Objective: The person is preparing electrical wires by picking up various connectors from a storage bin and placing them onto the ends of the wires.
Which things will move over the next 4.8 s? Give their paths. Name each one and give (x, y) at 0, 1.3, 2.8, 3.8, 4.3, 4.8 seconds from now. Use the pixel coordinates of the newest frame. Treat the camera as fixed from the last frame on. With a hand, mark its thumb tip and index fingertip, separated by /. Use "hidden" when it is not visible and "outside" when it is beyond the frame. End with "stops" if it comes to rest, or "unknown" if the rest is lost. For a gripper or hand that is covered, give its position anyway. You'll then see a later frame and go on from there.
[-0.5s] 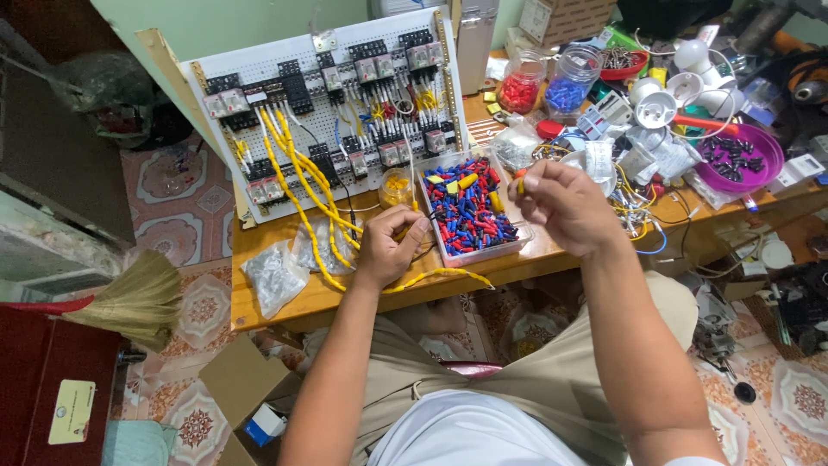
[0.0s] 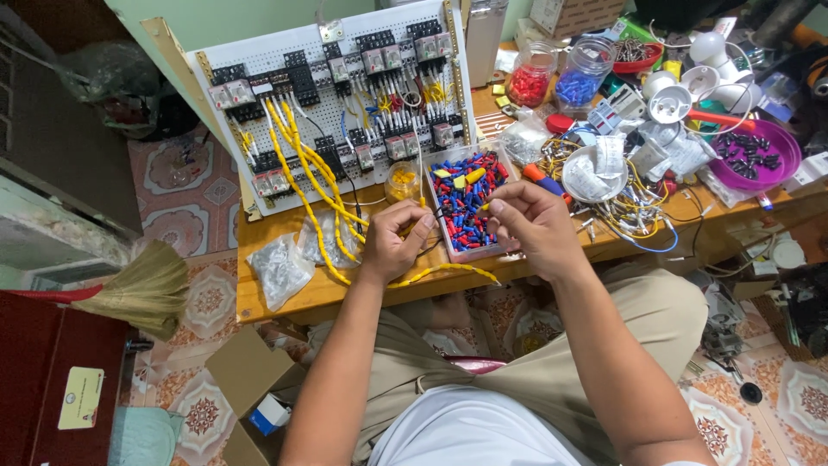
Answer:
thin black wire: (432, 223) (437, 236) (438, 217) (439, 233) (443, 239) (443, 240)
short white wire: (420, 177) (429, 180) (420, 175) (430, 196) (450, 174) (452, 181)
small yellow connector: (485, 207) (437, 229) hidden hidden hidden hidden
left hand: (432, 212)/(435, 228) (438, 223)/(444, 231) (432, 215)/(435, 222) (437, 228)/(440, 236) (440, 237)/(440, 242) (443, 235)/(444, 238)
right hand: (496, 206)/(490, 197) (445, 232)/(438, 226) (497, 169)/(504, 171) (494, 163)/(484, 135) (465, 130)/(459, 116) (475, 131)/(463, 129)

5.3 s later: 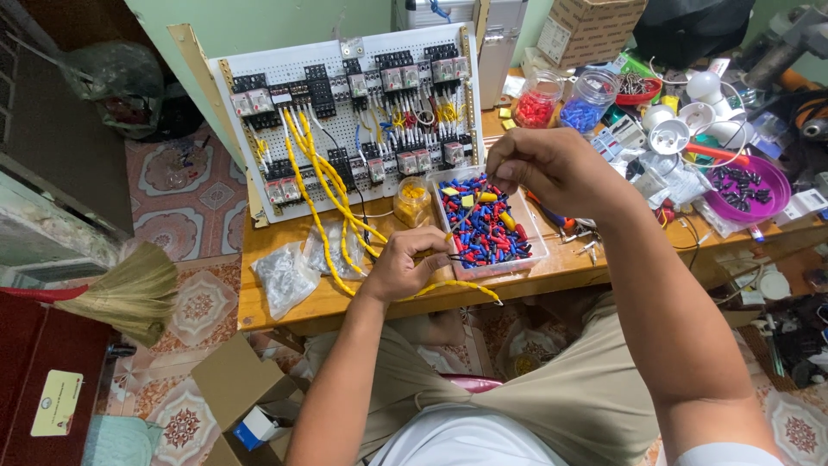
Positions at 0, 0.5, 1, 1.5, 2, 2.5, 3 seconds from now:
thin black wire: (455, 258) (456, 257) (456, 257) (456, 257) (443, 238) (451, 233) (454, 233)
short white wire: (471, 211) (476, 219) (479, 215) (471, 216) (449, 205) (448, 195) (452, 194)
left hand: (455, 255)/(454, 257) (453, 253)/(452, 259) (452, 251)/(452, 259) (453, 250)/(451, 258) (440, 235)/(444, 241) (449, 232)/(451, 245) (455, 237)/(455, 235)
right hand: (498, 166)/(489, 174) (505, 179)/(507, 190) (516, 178)/(503, 182) (503, 193)/(491, 190) (482, 189)/(476, 187) (481, 193)/(468, 183) (501, 200)/(470, 190)

